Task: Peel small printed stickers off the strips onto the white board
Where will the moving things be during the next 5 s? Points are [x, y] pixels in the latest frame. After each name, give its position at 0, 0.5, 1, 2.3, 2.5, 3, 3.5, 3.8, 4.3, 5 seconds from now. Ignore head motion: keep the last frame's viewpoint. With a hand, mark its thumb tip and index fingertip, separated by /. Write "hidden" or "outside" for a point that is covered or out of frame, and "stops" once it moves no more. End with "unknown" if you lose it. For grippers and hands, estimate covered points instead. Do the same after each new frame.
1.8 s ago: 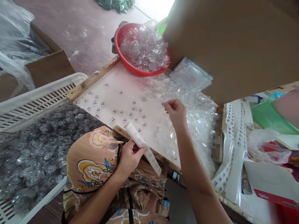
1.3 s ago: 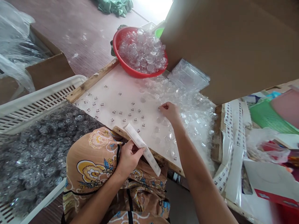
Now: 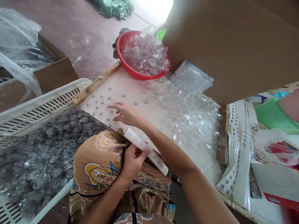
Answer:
white strip of panda stickers: [146, 149] [146, 151] [147, 151] [149, 153] [155, 163] [136, 188] [115, 164] [119, 155] [122, 151] [121, 146]
left hand: [150, 150]/[148, 145] [150, 151]/[149, 148] [150, 151]/[149, 148] [153, 153]/[149, 150] [154, 157]/[150, 151] [143, 169]/[142, 172] [141, 151]/[144, 144] [141, 148]/[143, 143] [144, 148]/[145, 143] [142, 142]/[141, 136]
right hand: [115, 118]/[110, 107] [138, 129]/[136, 123] [147, 108]/[144, 106] [146, 120]/[144, 115] [147, 134]/[142, 130] [147, 150]/[145, 151] [148, 137]/[142, 134] [139, 128]/[135, 129] [138, 127]/[132, 128] [156, 139]/[154, 140]

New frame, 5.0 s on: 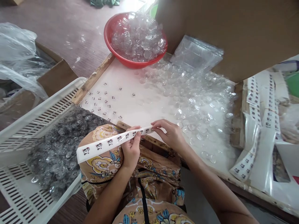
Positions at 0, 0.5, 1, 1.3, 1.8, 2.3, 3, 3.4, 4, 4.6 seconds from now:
white strip of panda stickers: [119, 138] [117, 140] [118, 140] [118, 140] [117, 140] [116, 141] [119, 141] [119, 140] [121, 133] [122, 133]
small panda sticker: [153, 129] [150, 129] [152, 109] [149, 110] [141, 115] stops
small panda sticker: hidden hidden [147, 131] [147, 132] [146, 131] [144, 129] [139, 103] [139, 105] [138, 108] [138, 108]
small panda sticker: hidden hidden hidden hidden hidden hidden hidden hidden [152, 109] [144, 102]
left hand: [139, 133]/[139, 127] [138, 133]/[138, 127] [140, 134]/[141, 129] [140, 134]/[141, 130] [139, 133]/[140, 128] [138, 132]/[138, 127] [139, 133]/[140, 130] [139, 134]/[136, 125] [132, 132]/[138, 127] [133, 133]/[139, 128]
right hand: [154, 128]/[153, 129] [154, 127]/[155, 130] [151, 108]/[154, 109] [150, 110]/[151, 110] [147, 127]/[147, 127] [146, 126]/[147, 129] [140, 102]/[141, 103] [139, 108]/[136, 103] [151, 110]/[152, 111] [146, 100]/[145, 98]

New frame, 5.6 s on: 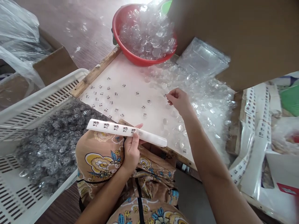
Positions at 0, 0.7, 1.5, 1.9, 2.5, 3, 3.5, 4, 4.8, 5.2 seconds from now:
white strip of panda stickers: [127, 131] [129, 130] [132, 128] [137, 130] [139, 130] [138, 130] [138, 130] [139, 130] [139, 131] [137, 129]
small panda sticker: [165, 95] [159, 99] stops
small panda sticker: [133, 131] [134, 130] [141, 130] [174, 105] hidden hidden hidden hidden hidden [146, 111]
small panda sticker: [125, 129] [126, 128] [134, 128] stops
small panda sticker: [116, 128] [118, 125] [127, 125] stops
left hand: [136, 132]/[141, 125] [137, 133]/[142, 126] [148, 135]/[151, 137] [150, 136]/[152, 134] [150, 136]/[153, 135] [149, 137]/[152, 135] [150, 137]/[153, 135] [150, 136]/[153, 134] [150, 137]/[153, 135] [148, 136]/[150, 139]
right hand: [167, 96]/[170, 97] [160, 100]/[163, 95] [144, 130]/[142, 132] [174, 107]/[176, 108] [164, 122]/[162, 114] [172, 115]/[173, 108] [164, 118]/[163, 109] [160, 114]/[161, 117] [146, 114]/[144, 109] [141, 128]/[140, 131]

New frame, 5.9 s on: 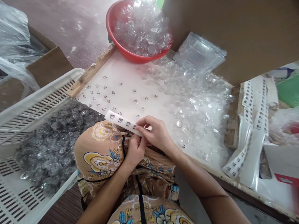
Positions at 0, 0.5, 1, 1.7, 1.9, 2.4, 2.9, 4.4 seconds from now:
white strip of panda stickers: [135, 128] [137, 128] [137, 128] [136, 129] [139, 129] [139, 130] [133, 125] [142, 130]
small panda sticker: [135, 127] [167, 109] [163, 113] [149, 107] stops
small panda sticker: [128, 124] [129, 123] [129, 123] [129, 124] [130, 123] [131, 124] [133, 124] [155, 117]
left hand: [147, 134]/[150, 134] [148, 135]/[151, 134] [148, 135]/[151, 134] [148, 135]/[151, 136] [148, 135]/[151, 134] [150, 135]/[152, 136] [149, 140]/[150, 140] [151, 138]/[155, 137]
right hand: [138, 127]/[137, 127] [166, 111]/[168, 113] [165, 112]/[167, 114] [153, 123]/[152, 120] [155, 117]/[152, 115] [154, 123]/[152, 119] [136, 126]/[134, 126] [157, 117]/[159, 119]

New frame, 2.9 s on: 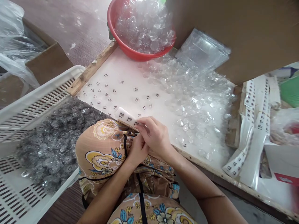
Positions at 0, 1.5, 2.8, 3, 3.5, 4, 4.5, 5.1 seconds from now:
white strip of panda stickers: [135, 124] [144, 129] stops
small panda sticker: [136, 123] [157, 116] [155, 118] [156, 118] [158, 116] stops
left hand: [151, 140]/[152, 139] [154, 137]/[158, 136] stops
right hand: [138, 125]/[136, 125] [159, 116]/[161, 118] [157, 118]/[158, 118] [159, 117]/[158, 118] [161, 115]/[160, 116] [161, 116]/[159, 117] [160, 113]/[162, 115] [158, 113]/[161, 115]

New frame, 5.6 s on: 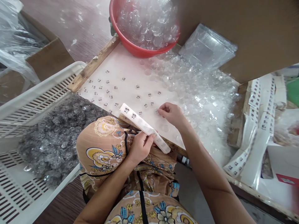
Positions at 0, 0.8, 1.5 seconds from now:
small panda sticker: [157, 111] [150, 110] hidden
right hand: [158, 110]/[160, 112] [157, 107]/[158, 103] [145, 119]/[143, 114]

